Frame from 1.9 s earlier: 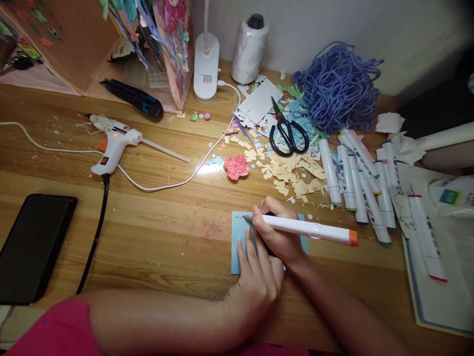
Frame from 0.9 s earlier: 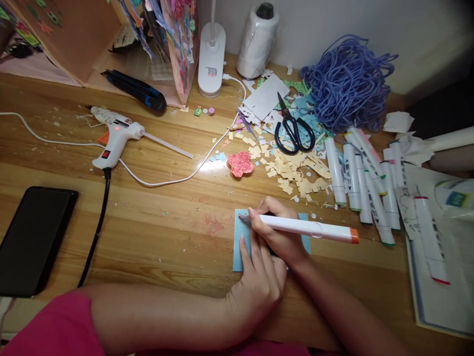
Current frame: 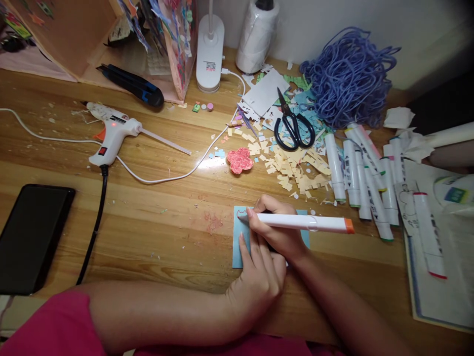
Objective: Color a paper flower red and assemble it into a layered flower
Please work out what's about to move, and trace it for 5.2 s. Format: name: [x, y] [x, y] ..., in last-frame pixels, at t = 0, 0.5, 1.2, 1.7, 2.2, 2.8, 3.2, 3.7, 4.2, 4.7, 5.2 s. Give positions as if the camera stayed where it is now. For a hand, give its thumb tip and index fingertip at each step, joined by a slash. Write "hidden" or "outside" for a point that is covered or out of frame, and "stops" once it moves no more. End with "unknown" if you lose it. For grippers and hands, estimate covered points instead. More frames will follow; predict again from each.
white marker with orange end: [300, 222] [304, 221] [305, 221] [310, 223] [313, 224] [316, 228] [315, 224] [316, 225] [303, 224] [303, 224] [308, 223]
left hand: [273, 259]/[266, 252] [274, 259]/[267, 243] [275, 259]/[267, 241] [274, 259]/[267, 242] [277, 259]/[267, 241] [276, 259]/[268, 242] [276, 259]/[268, 240] [276, 258]/[269, 240] [273, 259]/[267, 243] stops
right hand: [247, 211]/[260, 222] [249, 211]/[262, 222] [252, 211]/[266, 224] [255, 210]/[271, 222] [257, 207]/[271, 220] [257, 207]/[266, 216] [259, 206]/[271, 220] [257, 206]/[272, 220] [247, 210]/[261, 222] [248, 210]/[263, 221] [252, 207]/[266, 220]

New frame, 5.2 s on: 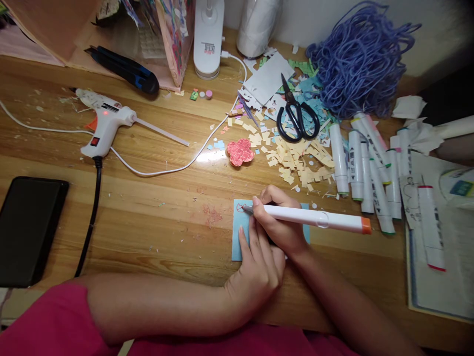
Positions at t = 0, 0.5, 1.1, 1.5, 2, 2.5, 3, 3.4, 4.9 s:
white marker with orange end: [310, 217] [309, 216] [313, 217] [351, 211] [373, 284] outside [411, 184] [396, 172] [393, 187]
white marker with dark gray end: [366, 179] [366, 179] [366, 179] [366, 179] [366, 179] [366, 179] [366, 179] [366, 179] outside
white cap of orange marker: hidden hidden hidden [281, 250] [277, 277] hidden hidden hidden hidden
left hand: [274, 251]/[265, 237] [274, 252]/[266, 237] [276, 252]/[268, 233] [275, 250]/[265, 245] [298, 292]/[282, 287] [315, 265]/[316, 265] [321, 222]/[308, 235] [314, 224]/[296, 234] [266, 285]/[255, 296]
right hand: [252, 200]/[266, 213] [252, 201]/[267, 214] [255, 201]/[270, 215] [307, 196]/[307, 218] [313, 283]/[300, 280] [417, 300]/[351, 270] [416, 200]/[423, 188] [373, 193]/[375, 198] [465, 221]/[426, 218]

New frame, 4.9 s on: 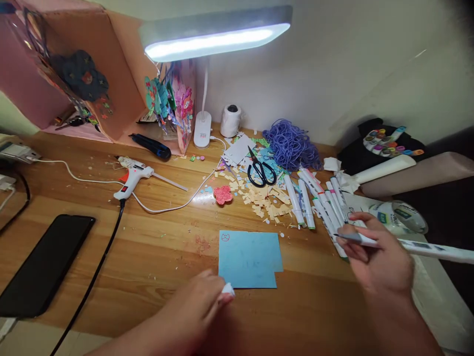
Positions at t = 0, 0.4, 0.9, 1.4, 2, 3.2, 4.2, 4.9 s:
white marker with dark gray end: [411, 247] [263, 236] [265, 239] [266, 240] [268, 239] [268, 240] [279, 229] [352, 298]
white cap of gray marker: [228, 290] [257, 280] hidden hidden hidden hidden hidden [291, 290]
left hand: [239, 291]/[233, 308] [251, 286]/[243, 267] [252, 294]/[242, 271] [251, 292]/[240, 278] [248, 287]/[240, 275] [248, 291]/[239, 278] [248, 287]/[242, 273] [298, 293]/[283, 299]
right hand: [332, 231]/[322, 232] [226, 229]/[236, 239] [230, 230]/[240, 243] [230, 230]/[239, 241] [232, 230]/[241, 242] [231, 231]/[241, 242] [252, 221]/[259, 237] [297, 279]/[283, 266]

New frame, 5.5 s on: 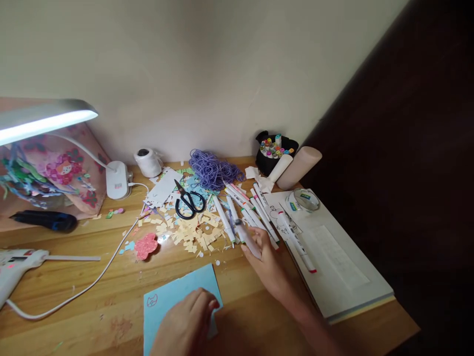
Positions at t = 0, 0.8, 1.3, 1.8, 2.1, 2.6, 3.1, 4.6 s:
pink pen: [239, 193] [235, 190] [228, 303] [227, 291] [176, 300] [179, 298] [180, 298] [186, 292]
left hand: [213, 306]/[217, 306] [178, 328]/[184, 344] [202, 353]/outside outside outside/[183, 342] outside/[184, 342] stops
right hand: [246, 249]/[247, 235] [240, 195]/[244, 195] outside/[208, 342] [180, 297]/[191, 307] [139, 306]/[153, 311] [151, 297]/[165, 312] [151, 297]/[163, 312] [157, 293]/[168, 309]

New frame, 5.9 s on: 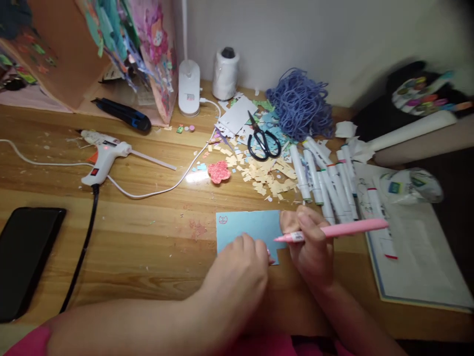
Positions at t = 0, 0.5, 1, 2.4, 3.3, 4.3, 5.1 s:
pink pen: [335, 230] [402, 304] outside hidden [346, 184] stops
white marker with yellow end: [315, 155] [315, 155] [315, 155] [311, 147] [293, 186] [406, 259] [266, 217]
white cap of yellow marker: hidden hidden hidden hidden [273, 214] [223, 288] hidden
left hand: [258, 263]/[255, 264] [307, 290]/[306, 304] unknown
right hand: [294, 213]/[297, 239] [343, 281]/[315, 289] [379, 305]/[348, 300] [316, 153]/[321, 156] [303, 196]/[292, 182] [346, 244]/[306, 223] [225, 213]/[238, 222]

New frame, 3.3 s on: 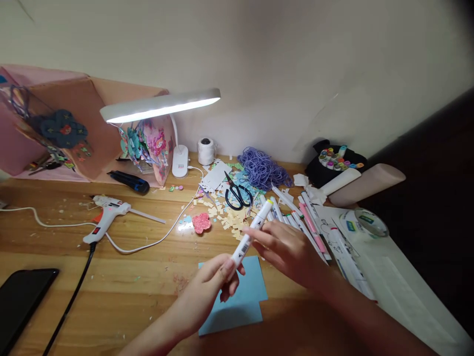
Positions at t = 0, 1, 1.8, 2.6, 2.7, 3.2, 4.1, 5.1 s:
white marker with yellow end: [250, 234] [318, 289] [240, 264] [247, 261] [246, 262] [246, 263] [299, 299] [306, 227]
white cap of yellow marker: [236, 259] [198, 346] hidden hidden hidden hidden [244, 317] hidden
left hand: [237, 259]/[244, 280] [207, 352]/[201, 341] [252, 329]/[233, 320] [254, 330]/[233, 321] [254, 329]/[232, 321] [255, 331]/[233, 319] [244, 313]/[239, 329] [256, 296]/[258, 312]
right hand: [259, 243]/[246, 232] [285, 282]/[262, 266] [207, 263]/[219, 272] [214, 258]/[226, 270] [214, 259]/[226, 270] [214, 260]/[226, 270] [258, 287]/[266, 303] [312, 228]/[309, 226]

